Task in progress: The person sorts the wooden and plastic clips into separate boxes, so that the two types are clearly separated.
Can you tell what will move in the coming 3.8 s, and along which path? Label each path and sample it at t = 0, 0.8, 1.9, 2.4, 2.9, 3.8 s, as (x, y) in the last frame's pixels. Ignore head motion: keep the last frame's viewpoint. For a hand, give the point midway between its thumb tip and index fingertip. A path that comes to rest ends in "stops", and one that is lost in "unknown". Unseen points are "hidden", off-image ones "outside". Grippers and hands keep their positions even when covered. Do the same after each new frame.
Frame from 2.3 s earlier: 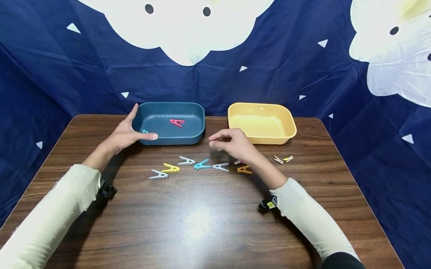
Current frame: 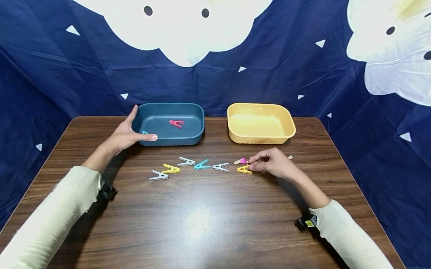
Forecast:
orange plastic clothespin: (244, 170) (245, 171) (242, 163) (238, 152) (228, 142) (211, 136)
right hand: (244, 167) (245, 170) (242, 163) (238, 153) (228, 143) (210, 136)

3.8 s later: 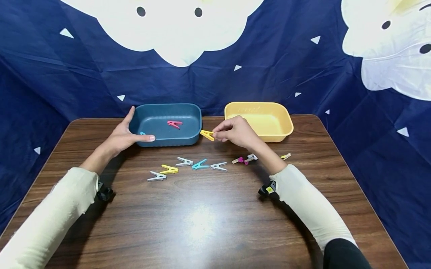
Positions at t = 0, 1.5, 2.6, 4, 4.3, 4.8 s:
orange plastic clothespin: (207, 135) (174, 119) (168, 115) (167, 130) stops
right hand: (207, 135) (174, 121) (167, 117) (165, 128) (170, 129) (176, 132)

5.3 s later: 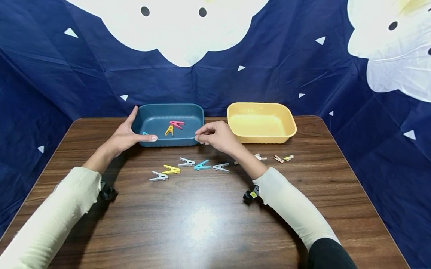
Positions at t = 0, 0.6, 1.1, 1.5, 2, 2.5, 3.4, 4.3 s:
white plastic clothespin: (220, 167) (220, 167) (220, 167) (220, 167) (220, 167) (220, 168) (219, 167) (210, 156)
right hand: (189, 137) (199, 146) (212, 155) (220, 161) (221, 165) (220, 167) (218, 166) (210, 155)

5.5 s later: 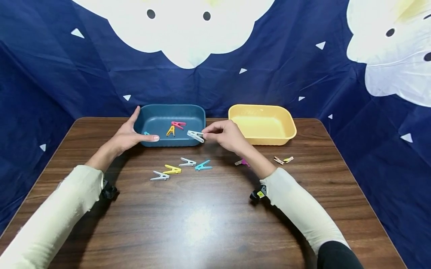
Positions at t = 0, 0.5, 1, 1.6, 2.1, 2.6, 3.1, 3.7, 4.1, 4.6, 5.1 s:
white plastic clothespin: (195, 136) (192, 128) (191, 120) (182, 112) (170, 111) (162, 115) (160, 131) stops
right hand: (196, 136) (193, 128) (192, 120) (183, 112) (171, 113) (162, 116) (159, 120) (156, 128) (157, 134) (168, 140) (180, 140)

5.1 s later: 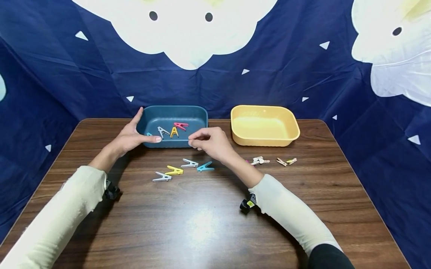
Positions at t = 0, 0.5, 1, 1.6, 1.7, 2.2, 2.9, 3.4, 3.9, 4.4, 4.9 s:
turquoise plastic clothespin: (204, 167) (204, 167) (204, 167) (204, 167) (204, 167) (205, 167) (204, 163) (203, 155) (196, 143) (189, 128) (184, 120)
right hand: (182, 141) (192, 147) (201, 155) (205, 163) (205, 163) (204, 164) (204, 160) (203, 154) (197, 143) (191, 130) (185, 122)

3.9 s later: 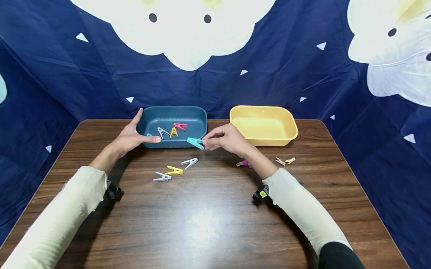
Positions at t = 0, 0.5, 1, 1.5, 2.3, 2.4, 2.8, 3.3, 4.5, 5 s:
turquoise plastic clothespin: (195, 143) (188, 128) (183, 120) (181, 118) (179, 137) stops
right hand: (197, 143) (191, 130) (184, 122) (181, 120) (182, 124) (182, 125) (185, 132) (187, 142) (190, 162) (191, 163)

